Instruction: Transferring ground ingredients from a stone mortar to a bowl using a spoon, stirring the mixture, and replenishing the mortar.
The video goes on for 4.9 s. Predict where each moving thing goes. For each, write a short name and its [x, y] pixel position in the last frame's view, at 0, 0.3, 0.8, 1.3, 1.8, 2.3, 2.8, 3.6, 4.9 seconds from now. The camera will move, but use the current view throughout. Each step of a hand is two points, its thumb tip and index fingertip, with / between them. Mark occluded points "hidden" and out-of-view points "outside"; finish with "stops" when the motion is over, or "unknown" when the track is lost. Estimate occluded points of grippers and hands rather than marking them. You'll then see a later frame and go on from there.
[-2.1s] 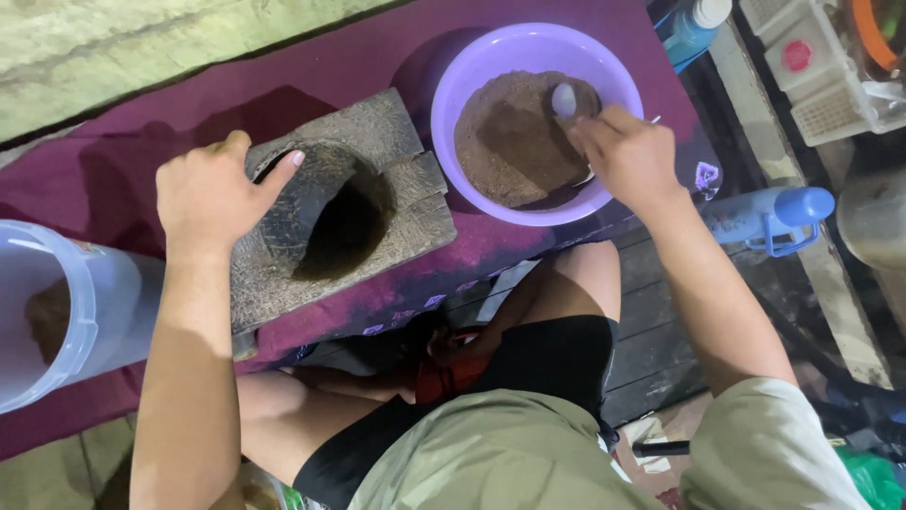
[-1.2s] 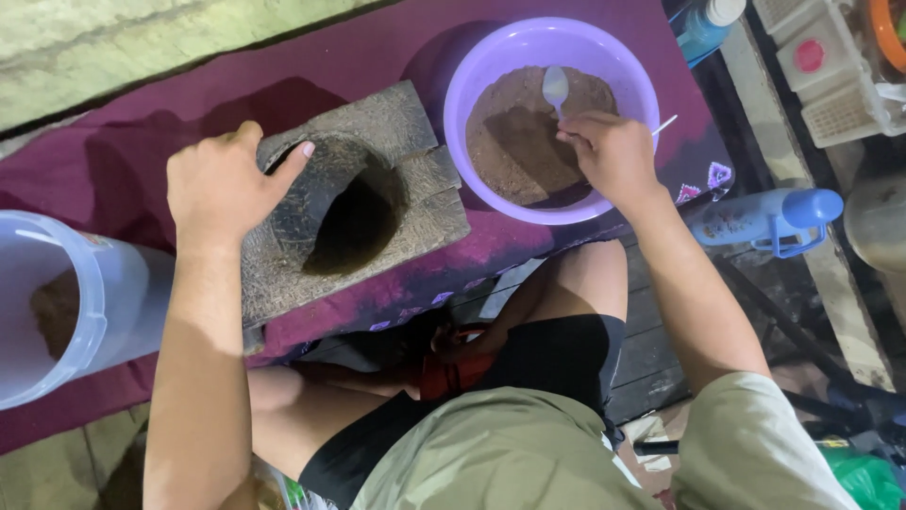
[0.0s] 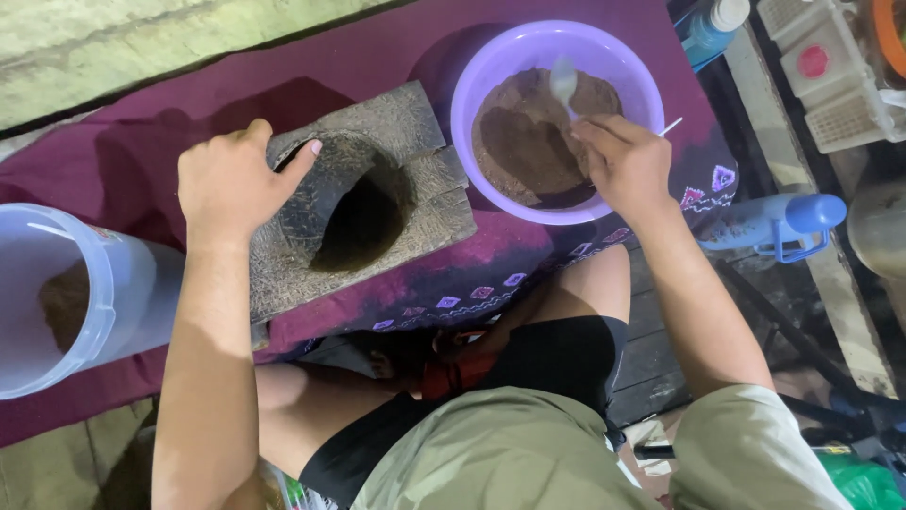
metal spoon: [572, 113] [557, 137] [548, 145] [531, 156] [533, 138] [532, 130] [543, 124] [518, 129] [501, 159]
right hand: [580, 138]/[575, 137] [568, 152]/[565, 154] [563, 158]/[556, 160] [555, 169]/[540, 172] [542, 144]/[536, 151] [547, 147]/[534, 146] [555, 138]/[545, 137] [524, 153]/[518, 152] [514, 174]/[502, 172]

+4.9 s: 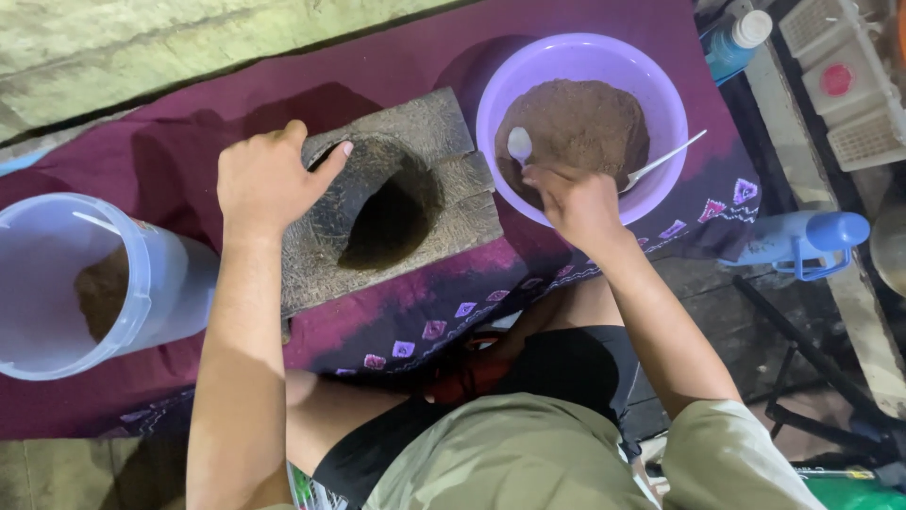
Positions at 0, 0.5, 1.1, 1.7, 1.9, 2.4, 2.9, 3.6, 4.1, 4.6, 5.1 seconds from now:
metal spoon: [527, 164] [536, 180] [557, 180] [605, 148] [612, 156] [627, 157] [608, 189] [571, 196] [569, 203] [574, 201] [591, 195]
right hand: [539, 179]/[527, 177] [551, 185]/[543, 190] [579, 195]/[571, 202] [621, 178]/[604, 179] [628, 182]/[614, 179] [637, 187]/[621, 188] [604, 206]/[608, 218] [586, 215]/[577, 217] [592, 208]/[574, 214] [604, 201]/[578, 211] [625, 208]/[601, 213]

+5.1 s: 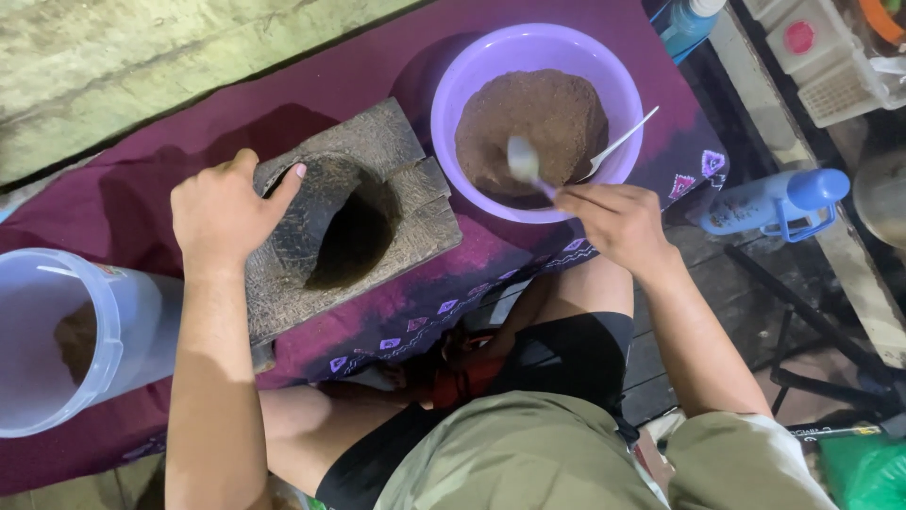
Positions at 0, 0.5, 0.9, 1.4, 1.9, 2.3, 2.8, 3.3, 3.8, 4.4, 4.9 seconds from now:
metal spoon: [545, 187] [558, 168] [567, 186] [585, 144] [591, 127] [579, 132] [574, 132] [573, 127] [565, 169] [560, 228] [411, 270]
left hand: [302, 169]/[248, 182] [303, 167]/[249, 181] [302, 169]/[250, 179] [298, 170]/[246, 191] [298, 172]/[244, 194] [299, 169]/[245, 195] [306, 170]/[253, 184] [306, 170]/[250, 184] [306, 170]/[251, 183] [300, 178]/[251, 194] [304, 195]/[262, 197]
right hand: [579, 197]/[559, 204] [588, 198]/[569, 198] [594, 194]/[573, 199] [615, 168]/[590, 159] [615, 144]/[595, 147] [617, 138]/[585, 138] [601, 147]/[588, 148] [598, 142]/[584, 143] [591, 182]/[579, 186] [609, 249]/[607, 238] [456, 278]/[455, 276]

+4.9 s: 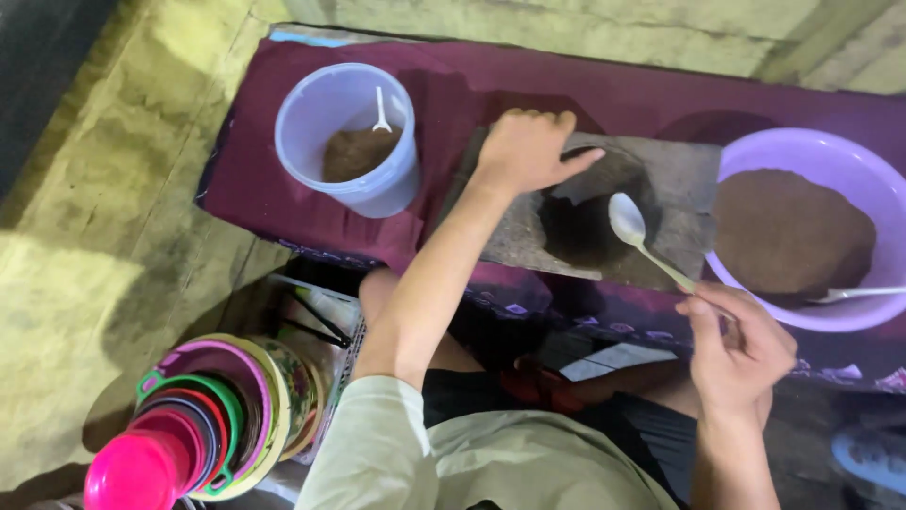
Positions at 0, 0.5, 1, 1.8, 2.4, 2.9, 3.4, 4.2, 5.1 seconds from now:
metal spoon: [660, 261] [630, 209] [631, 211] [612, 213] [635, 185] [448, 211] [453, 191] [644, 154] [444, 216]
translucent blue plastic bucket: [350, 139] [350, 139] [350, 139] [360, 148] [385, 180] [421, 192] [417, 183] [402, 162] [400, 185]
left hand: [602, 155]/[555, 137] [600, 134]/[561, 123] [423, 171]/[432, 160] [377, 218]/[315, 177] [397, 279]/[296, 240] [439, 277]/[331, 250] [441, 273]/[330, 231] [420, 246]/[319, 199] [431, 262]/[328, 229]
right hand: [699, 291]/[698, 289] [634, 220]/[640, 217] [634, 208]/[635, 193] [626, 206]/[624, 197] [674, 217]/[669, 200] [451, 206]/[456, 204] [476, 171]/[466, 176] [695, 155]/[676, 152] [453, 199]/[444, 206]

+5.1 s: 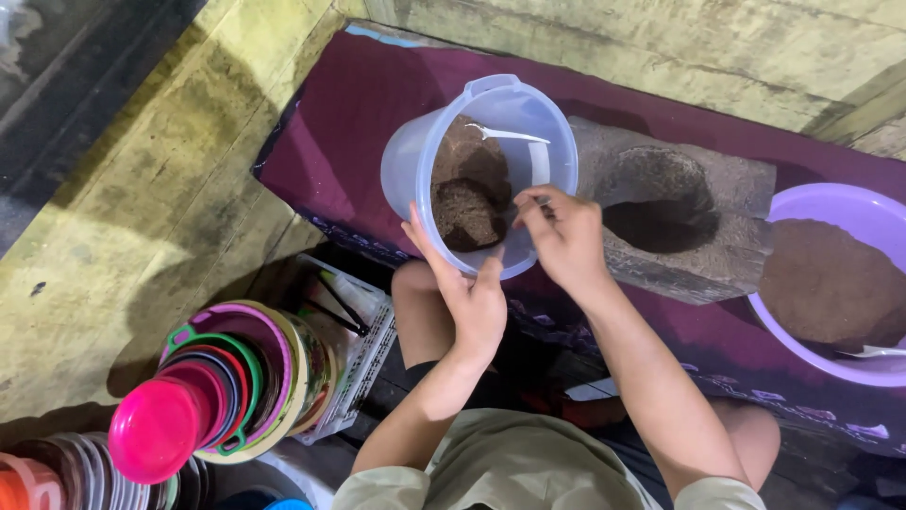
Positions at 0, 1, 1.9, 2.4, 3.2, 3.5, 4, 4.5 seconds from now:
metal spoon: [515, 213] [564, 175] [695, 197] [689, 206] [685, 221] [677, 224] [664, 209] [683, 221]
translucent blue plastic bucket: [480, 177] [480, 160] [418, 115] [408, 118] stops
left hand: [497, 254]/[410, 207] [495, 240]/[407, 182] [433, 155]/[358, 123] [431, 175]/[365, 165] [650, 139]/[607, 156] stops
right hand: [528, 198]/[516, 203] [608, 164]/[597, 160] [715, 213]/[709, 207] [712, 219]/[707, 207] [702, 240]/[699, 229] [700, 248]/[691, 235] [684, 232]/[682, 217] [713, 245]/[697, 232]

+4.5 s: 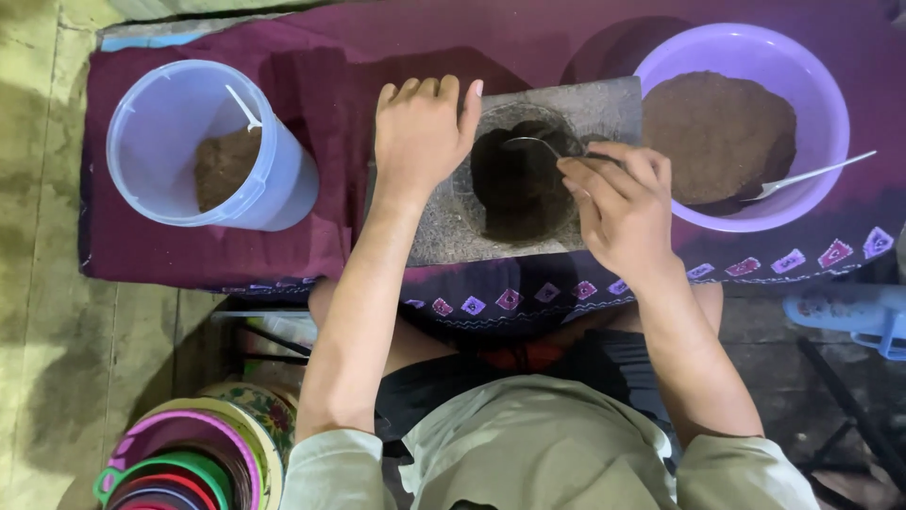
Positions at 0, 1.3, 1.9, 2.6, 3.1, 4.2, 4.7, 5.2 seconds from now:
metal spoon: [553, 152] [523, 76] [523, 76] [523, 76] [523, 76] [523, 76] [523, 76] hidden
rectangular stone mortar: [518, 170] [515, 151] [516, 199] [508, 73] [511, 37] [500, 49] [500, 49] [507, 51]
purple plastic bowl: [738, 127] [738, 127] [738, 127] [738, 127] [738, 127] [743, 142] [718, 167] [732, 193]
left hand: [475, 85]/[446, 109] [498, 109]/[455, 87] [490, 149]/[484, 108] [490, 34]/outside [489, 1]/outside [669, 182]/[622, 139] [647, 210]/[600, 174] [487, 47]/outside
right hand: [586, 179]/[564, 172] [527, 246]/[542, 217] [525, 266]/[534, 264] [516, 155]/[522, 141] [514, 118]/[519, 86] [780, 217]/[844, 192] [754, 229]/[825, 202] [583, 187]/[587, 147]

